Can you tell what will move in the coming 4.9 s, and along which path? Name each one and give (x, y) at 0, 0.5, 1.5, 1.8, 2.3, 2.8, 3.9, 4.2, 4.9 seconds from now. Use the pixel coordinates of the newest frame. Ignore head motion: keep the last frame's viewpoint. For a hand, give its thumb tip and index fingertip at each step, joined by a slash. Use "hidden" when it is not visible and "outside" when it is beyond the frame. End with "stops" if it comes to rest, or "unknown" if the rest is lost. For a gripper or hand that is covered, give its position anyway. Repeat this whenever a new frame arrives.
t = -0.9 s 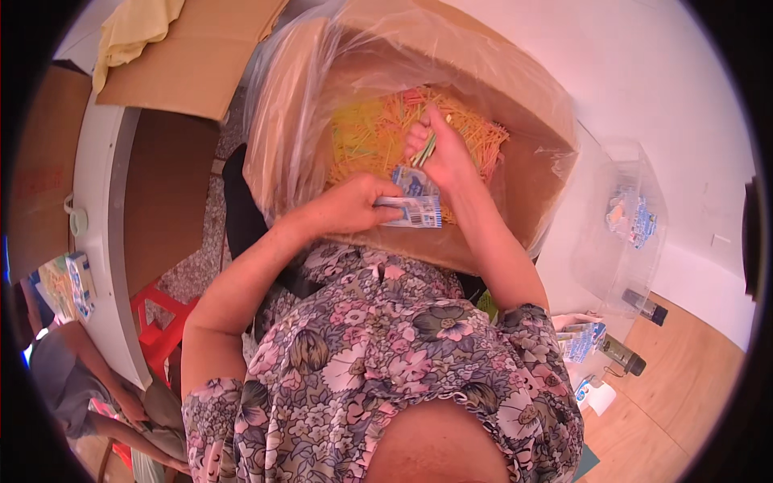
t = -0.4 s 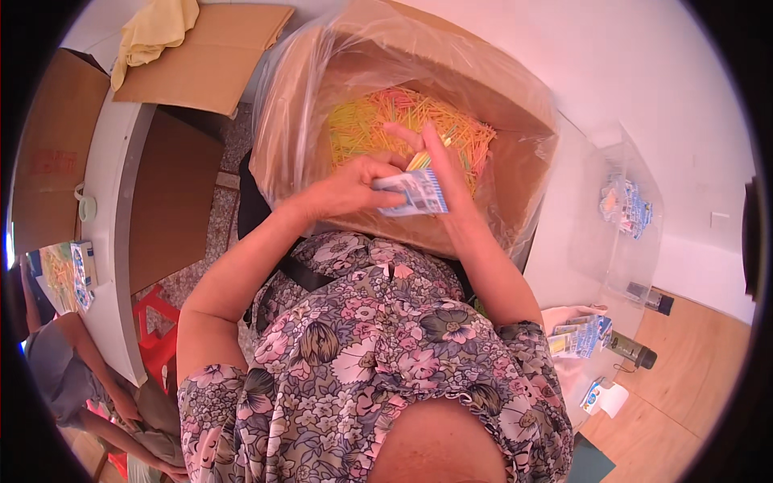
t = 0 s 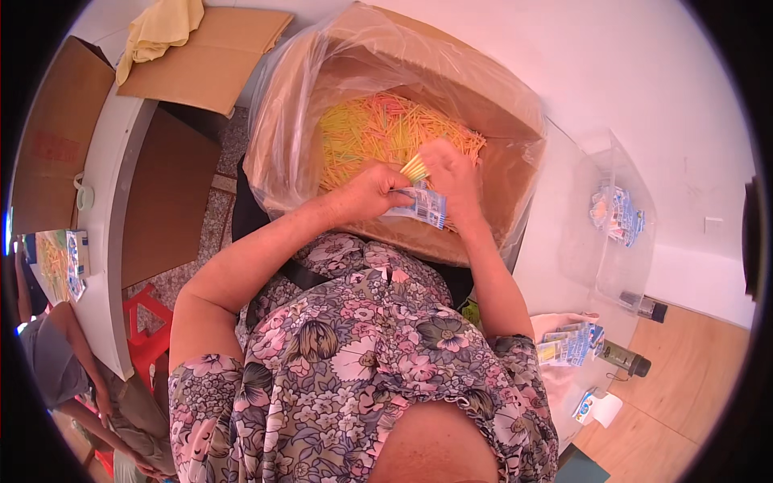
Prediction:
blue and white plastic packet: (415, 205) (416, 172) (405, 181) (412, 174) (560, 295) (563, 341) (566, 330) stops
bundle of yellow and green sticks: (415, 168) (433, 222) (456, 156) (428, 159) (546, 294) (554, 346) hidden hidden hidden
blue and white plastic packet: (398, 189) (398, 189) (398, 189) (398, 189) (398, 189) (398, 189) (407, 203) (394, 196) (377, 193)
left hand: (407, 204)/(411, 198) (410, 186)/(419, 180) (408, 182)/(416, 174) (408, 171)/(414, 176) (396, 171)/(402, 164) (395, 192)/(401, 173) (405, 197)/(398, 189) (386, 199)/(391, 195) (373, 183)/(381, 177)
right hand: (417, 153)/(420, 158) (429, 199)/(435, 197) (445, 131)/(452, 145) (444, 141)/(445, 139) (558, 293)/(574, 277) (576, 341)/(589, 336) (427, 206)/(427, 198) (407, 162)/(406, 153) (380, 124)/(381, 115)

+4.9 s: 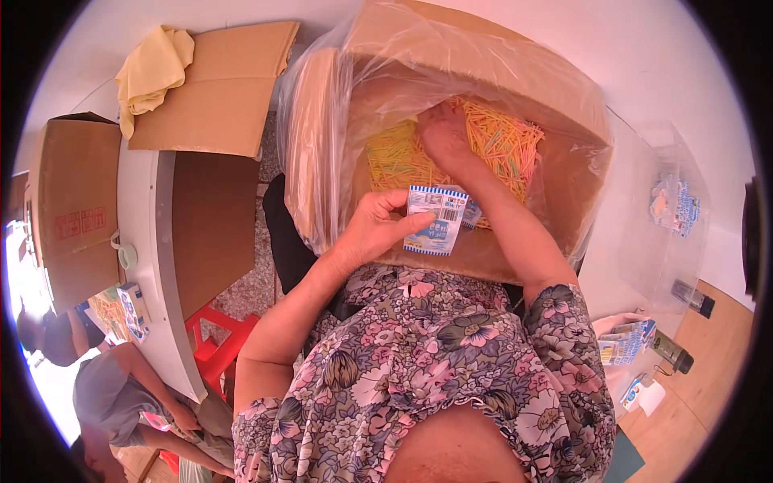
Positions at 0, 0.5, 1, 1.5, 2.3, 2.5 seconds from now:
small bunch of colored sticks: hidden (438, 113) (450, 135) (448, 127) (446, 115) (445, 111)
right hand: (425, 125)/(425, 114) (436, 95)/(430, 97) (435, 118)/(443, 131) (425, 113)/(432, 104) (432, 123)/(439, 117) (439, 124)/(444, 129)

